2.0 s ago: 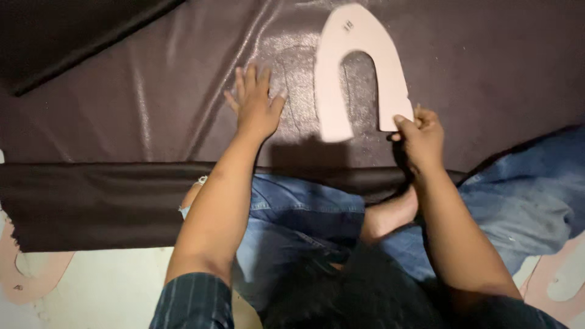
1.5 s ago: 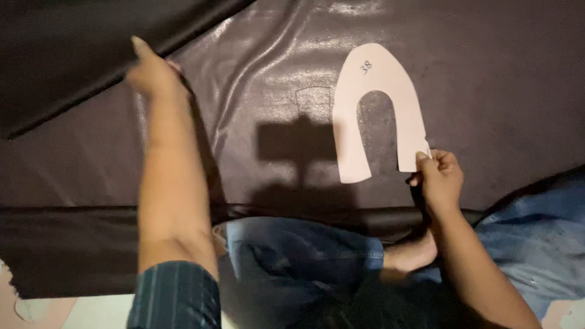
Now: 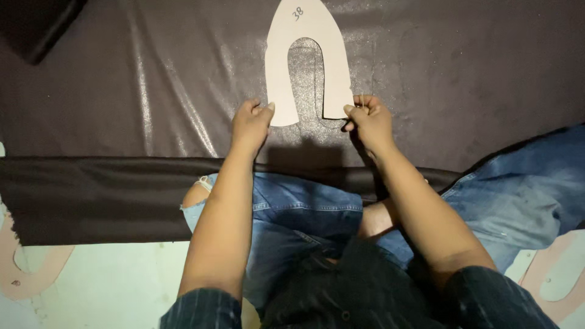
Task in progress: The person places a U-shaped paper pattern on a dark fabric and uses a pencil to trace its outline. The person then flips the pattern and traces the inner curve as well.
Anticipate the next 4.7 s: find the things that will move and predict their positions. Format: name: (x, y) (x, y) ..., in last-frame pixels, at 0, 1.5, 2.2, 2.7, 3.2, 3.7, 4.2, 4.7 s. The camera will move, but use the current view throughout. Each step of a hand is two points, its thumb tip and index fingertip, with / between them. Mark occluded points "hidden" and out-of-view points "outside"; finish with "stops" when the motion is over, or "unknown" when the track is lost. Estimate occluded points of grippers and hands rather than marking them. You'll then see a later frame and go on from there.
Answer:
U-shaped pink paper pattern marked 38: (335, 51) (336, 60) (331, 61) (330, 63) (331, 59) (329, 46) stops
thin pencil: (360, 107) (361, 119) (357, 116) (359, 115) (365, 114) (353, 104) (350, 106) (354, 104)
left hand: (270, 105)/(259, 101) (275, 107)/(265, 95) (273, 109)/(260, 93) (271, 109)/(258, 80) (270, 107)/(259, 79) (269, 99)/(258, 73) stops
right hand: (348, 106)/(353, 101) (354, 125)/(354, 108) (348, 122)/(351, 106) (353, 121)/(354, 107) (357, 118)/(358, 105) (346, 105)/(350, 96) (345, 113)/(345, 88) (349, 111)/(350, 88)

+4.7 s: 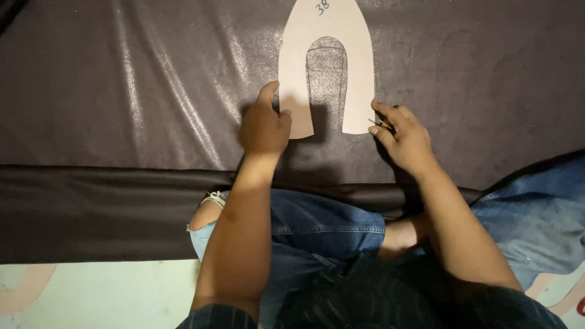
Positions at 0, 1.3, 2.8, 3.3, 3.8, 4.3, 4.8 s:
U-shaped pink paper pattern marked 38: (359, 55) (368, 55) (376, 57) (376, 56) (379, 49) (371, 32) (371, 17)
thin pencil: (379, 123) (393, 123) (409, 122) (411, 118) (411, 115) (400, 107) (366, 38)
left hand: (287, 113)/(274, 82) (291, 110)/(280, 81) (290, 103)/(280, 82) (291, 102)/(278, 83) (304, 105)/(292, 78) (368, 104)/(338, 54) (367, 99)/(339, 52)
right hand: (372, 130)/(376, 105) (392, 131)/(389, 103) (392, 132)/(394, 111) (392, 131)/(394, 112) (394, 126)/(396, 105) (389, 120)/(391, 100) (376, 40)/(368, 41)

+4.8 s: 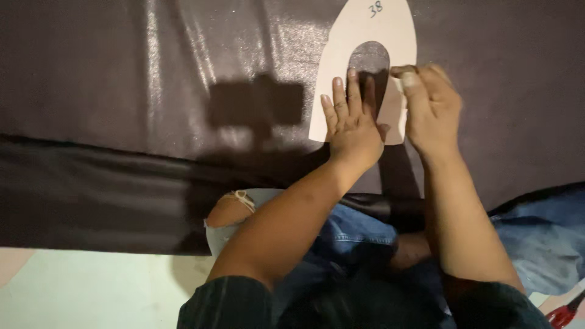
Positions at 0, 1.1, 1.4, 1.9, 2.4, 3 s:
U-shaped pink paper pattern marked 38: (401, 53) (405, 48) (404, 46) (403, 43) (398, 36) (406, 16)
thin pencil: (399, 75) (320, 114) (316, 120) (314, 94) (311, 63) (322, 16)
left hand: (385, 125)/(367, 79) (365, 104)/(341, 80) (378, 102)/(363, 81) (382, 111)/(372, 90) (384, 106)/(357, 71) (382, 110)/(359, 86)
right hand: (409, 80)/(399, 77) (327, 116)/(321, 111) (321, 126)/(320, 121) (327, 79)/(322, 68) (320, 64)/(316, 53) (327, 17)/(322, 18)

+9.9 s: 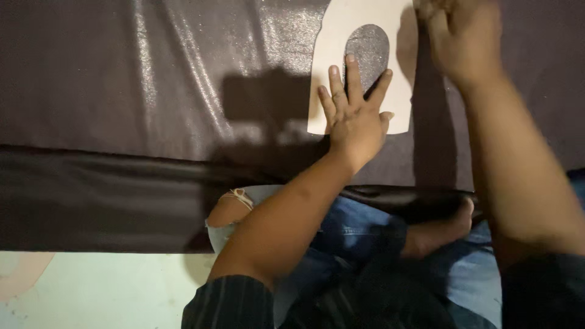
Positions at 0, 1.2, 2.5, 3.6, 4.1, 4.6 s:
U-shaped pink paper pattern marked 38: (403, 44) (405, 43) (409, 51) (409, 55) (412, 60) (413, 62)
thin pencil: hidden (428, 55) (425, 121) (409, 133) (407, 136) (393, 136)
left hand: (389, 115)/(389, 72) (391, 112)/(391, 69) (394, 111)/(394, 67) (383, 107)/(376, 59) stops
right hand: (439, 19)/(429, 23) (445, 60)/(439, 61) (436, 130)/(432, 127) (418, 138)/(416, 134) (415, 142)/(413, 138) (406, 145)/(404, 139)

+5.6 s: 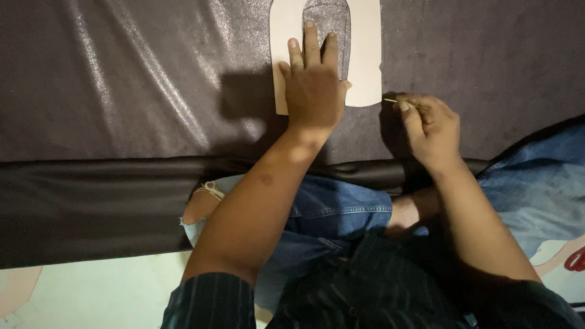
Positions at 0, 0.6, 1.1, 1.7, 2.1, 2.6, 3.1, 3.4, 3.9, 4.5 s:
U-shaped pink paper pattern marked 38: (365, 30) (370, 29) (371, 23) (370, 22) (371, 16) (371, 9) (370, 12) (369, 12) (367, 9) (366, 7)
thin pencil: (392, 101) (357, 107) (361, 74) (358, 100) (367, 77) (376, 53) (365, 91) (367, 75) (370, 63) (367, 50)
left hand: (350, 85)/(332, 34) (347, 79)/(331, 28) (316, 60)/(303, 12) (306, 49)/(296, 7) (308, 44)/(296, 5) (310, 42)/(295, 5) (309, 41)/(294, 4) stops
right hand: (402, 105)/(401, 101) (371, 114)/(368, 110) (372, 89)/(369, 83) (370, 99)/(370, 96) (376, 82)/(376, 78) (380, 61)/(383, 58) (374, 97)/(374, 94) (374, 84)/(376, 81) (377, 70)/(379, 69) (376, 51)/(379, 49)

